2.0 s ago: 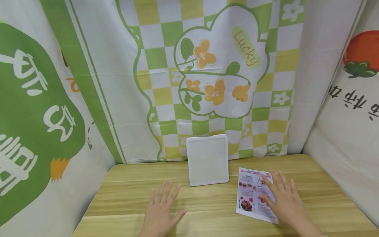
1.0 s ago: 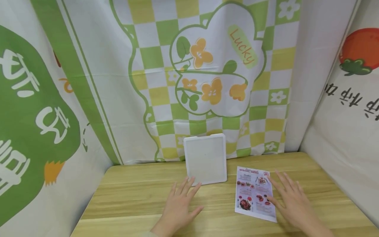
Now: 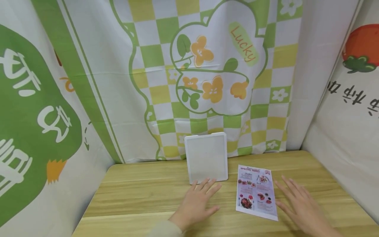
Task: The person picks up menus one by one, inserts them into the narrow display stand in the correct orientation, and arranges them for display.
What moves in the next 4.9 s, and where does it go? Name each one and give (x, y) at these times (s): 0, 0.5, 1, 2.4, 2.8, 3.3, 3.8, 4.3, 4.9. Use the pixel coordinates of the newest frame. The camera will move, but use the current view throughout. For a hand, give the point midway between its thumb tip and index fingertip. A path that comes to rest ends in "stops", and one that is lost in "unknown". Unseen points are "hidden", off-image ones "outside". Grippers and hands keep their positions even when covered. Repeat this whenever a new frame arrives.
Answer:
left hand: (214, 193) (220, 193) (226, 193) (236, 199) (237, 199) (237, 199) (237, 200) (237, 199) (232, 188)
right hand: (268, 189) (265, 197) (262, 201) (263, 206) (263, 206) (264, 199) (265, 195) (267, 190) (268, 192)

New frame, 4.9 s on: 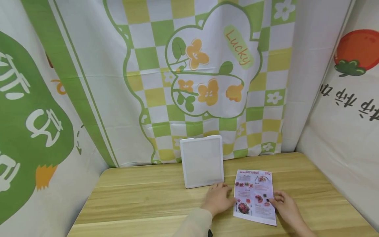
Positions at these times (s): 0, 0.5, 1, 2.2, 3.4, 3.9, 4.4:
printed paper menu: (255, 196) (255, 195) (253, 193) (247, 191) (231, 192) (219, 192) (213, 189)
left hand: (228, 191) (230, 191) (230, 187) (223, 187) (205, 191) (194, 191) (189, 187)
right hand: (264, 194) (265, 194) (266, 192) (260, 189) (243, 190) (232, 188) (226, 182)

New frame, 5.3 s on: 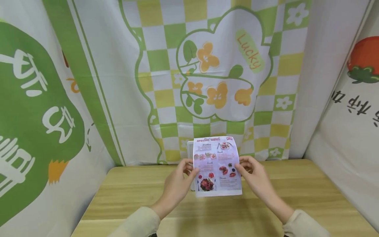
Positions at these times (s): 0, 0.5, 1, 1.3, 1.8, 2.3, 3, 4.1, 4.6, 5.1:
printed paper menu: (217, 165) (216, 149) (214, 133) (213, 128) (210, 114) (208, 110) (202, 110) (202, 113) (202, 116) (204, 124)
left hand: (192, 164) (193, 152) (191, 137) (190, 131) (188, 119) (187, 117) (183, 119) (183, 122) (183, 125) (185, 132)
right hand: (230, 162) (229, 146) (228, 135) (226, 129) (223, 118) (220, 113) (215, 114) (215, 115) (215, 119) (215, 124)

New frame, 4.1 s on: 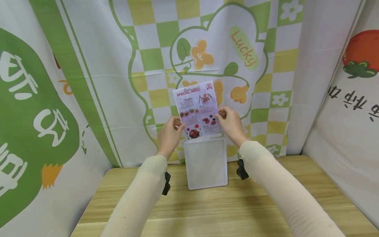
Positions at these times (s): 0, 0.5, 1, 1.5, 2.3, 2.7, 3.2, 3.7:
printed paper menu: (198, 112) (198, 115) (200, 123) (202, 131) (204, 140) (204, 144) (205, 148) (205, 154)
left hand: (179, 122) (179, 125) (181, 132) (182, 136) (183, 136) (181, 128) (183, 129) (183, 131)
right hand: (210, 114) (211, 118) (211, 123) (212, 130) stops

